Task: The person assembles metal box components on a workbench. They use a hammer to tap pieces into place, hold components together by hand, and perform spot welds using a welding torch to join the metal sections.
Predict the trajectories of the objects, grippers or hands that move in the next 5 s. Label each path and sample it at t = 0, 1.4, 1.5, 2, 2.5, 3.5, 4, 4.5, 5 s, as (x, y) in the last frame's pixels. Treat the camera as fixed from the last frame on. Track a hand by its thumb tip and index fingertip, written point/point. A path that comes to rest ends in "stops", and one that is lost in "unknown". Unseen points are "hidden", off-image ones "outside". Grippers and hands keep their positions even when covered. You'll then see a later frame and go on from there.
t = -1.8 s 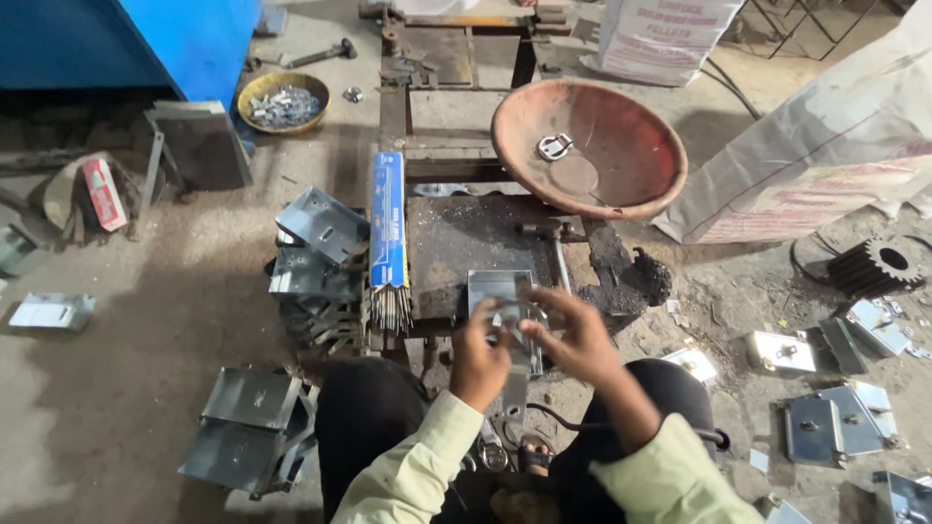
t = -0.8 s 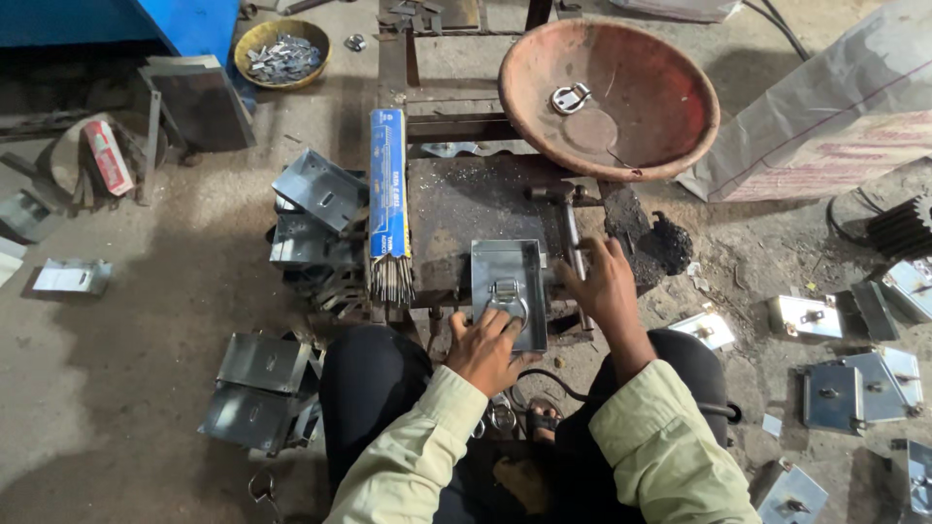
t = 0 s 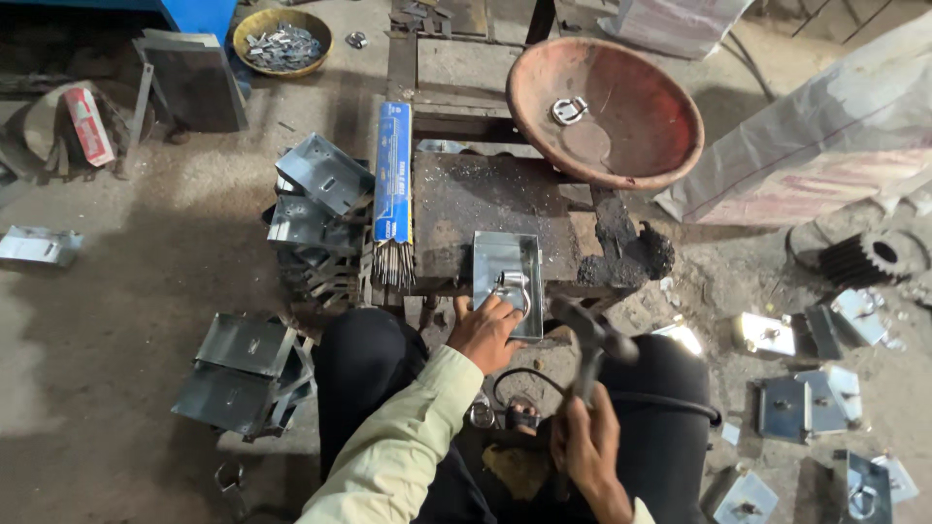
galvanized metal box: (508, 281) (500, 278) (506, 257) (491, 211) (487, 214) (487, 237) (484, 231) (486, 224) (489, 219)
ball-peen hammer: (585, 376) (607, 272) (582, 290) (662, 278) (571, 241) (544, 243) stops
red and black welding electrode holder: hidden hidden hidden hidden hidden hidden hidden (786, 283) (531, 239)
left hand: (522, 348)/(518, 320) (534, 335)/(518, 303) (541, 279)/(513, 271) (491, 164)/(482, 183) (488, 160)/(482, 177) (444, 250)/(440, 255) (484, 210)/(485, 212) (486, 209)/(488, 205) (487, 204)/(488, 195)
right hand: (569, 393)/(564, 389) (598, 301)/(591, 304) (579, 312)/(577, 313) (633, 335)/(651, 295) (563, 289)/(572, 262) (759, 357)/(736, 381) (700, 427)/(681, 448) (759, 307)/(743, 303) (520, 268)/(543, 243)

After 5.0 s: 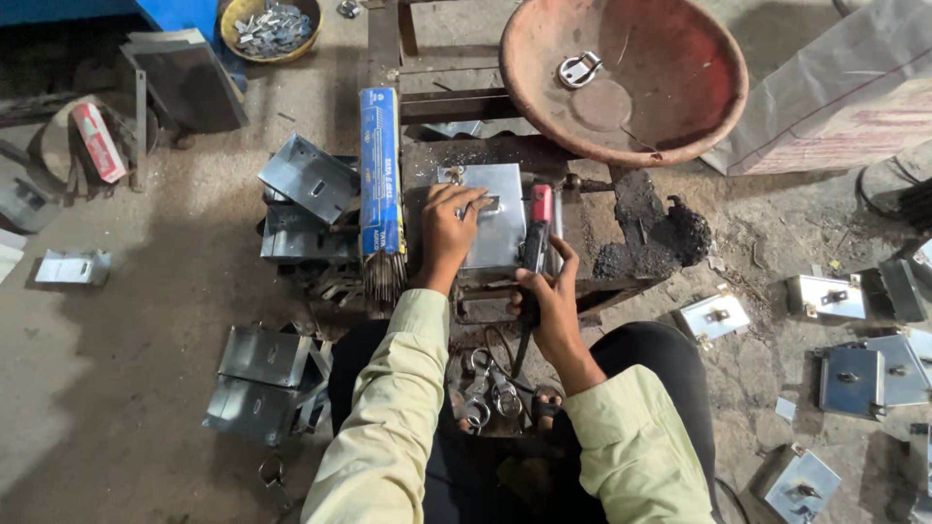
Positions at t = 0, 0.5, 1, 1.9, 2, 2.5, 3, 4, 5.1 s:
red and black welding electrode holder: (536, 240) (525, 243) (519, 240) (513, 237) (512, 237) (514, 236) (513, 237) (587, 253) (757, 287)
left hand: (484, 199)/(484, 189) (484, 199)/(484, 192) (482, 197)/(483, 191) (482, 195)/(483, 189) (481, 194)/(482, 188) (480, 196)/(484, 187) (479, 195)/(486, 191) (472, 206)/(465, 197) (224, 519)/(214, 522)
right hand: (522, 276)/(552, 241) (504, 270)/(535, 242) (498, 267)/(531, 237) (494, 264)/(527, 235) (494, 266)/(528, 236) (493, 265)/(526, 234) (493, 265)/(525, 234) (606, 264)/(589, 271) (746, 290)/(738, 267)

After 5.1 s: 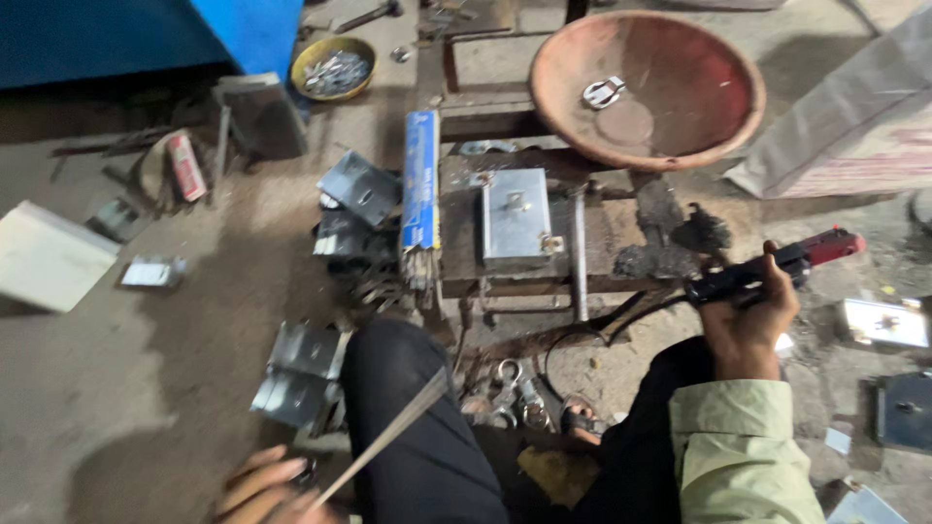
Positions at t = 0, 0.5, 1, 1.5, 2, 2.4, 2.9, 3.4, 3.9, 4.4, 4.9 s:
red and black welding electrode holder: (783, 265) (708, 219) (691, 283) (674, 283) (662, 284) (663, 283) (656, 285) (638, 290) (652, 281) (655, 279) (631, 306)
welding rod: (382, 437) (585, 428) (569, 256) (531, 264) (499, 269) (498, 263) (498, 259) (480, 240) (495, 250) (515, 249) (524, 233)
left hand: (295, 441)/(287, 444) (592, 432)/(599, 399) (569, 273)/(586, 251) (558, 266)/(568, 253) (542, 263)/(559, 247) (536, 263)/(551, 247) (543, 260)/(551, 244) (515, 244)/(515, 233) (517, 250)/(524, 242) (532, 260)/(535, 240) (487, 237)/(481, 225)
right hand: (771, 268)/(764, 248) (702, 257)/(725, 221) (673, 339)/(659, 299) (664, 337)/(646, 291) (651, 328)/(648, 312) (651, 329)/(647, 311) (638, 326)/(641, 306) (625, 335)/(628, 309) (639, 329)/(636, 308) (634, 319)/(643, 293) (605, 343)/(613, 320)

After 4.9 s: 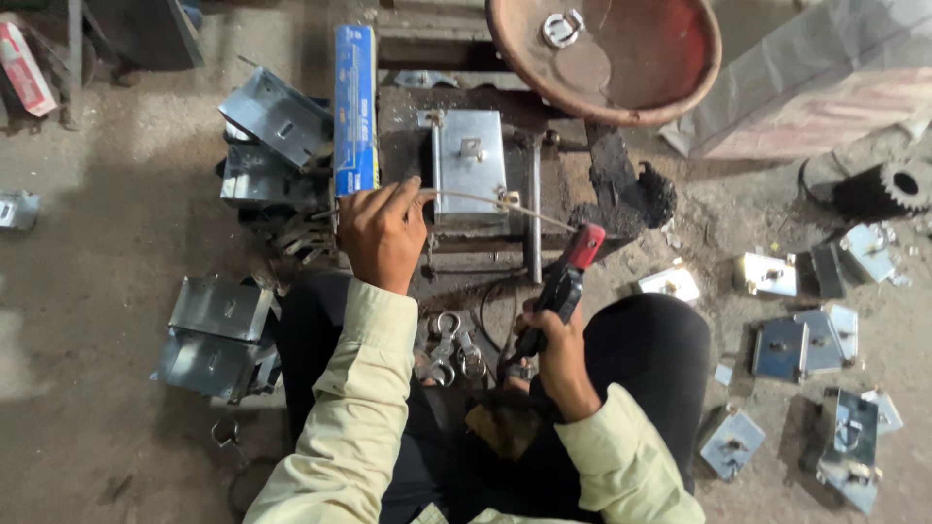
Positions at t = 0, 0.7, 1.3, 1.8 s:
galvanized metal box: (470, 163) (454, 175) (455, 184) (425, 170)
red and black welding electrode holder: (566, 278) (723, 422) hidden hidden
left hand: (422, 197)/(416, 182) (503, 233)/(409, 206) (500, 232)/(413, 211) (451, 203)/(368, 207)
right hand: (539, 316)/(547, 292) (738, 404)/(701, 409) (737, 415)/(742, 411) (705, 418)/(701, 401)

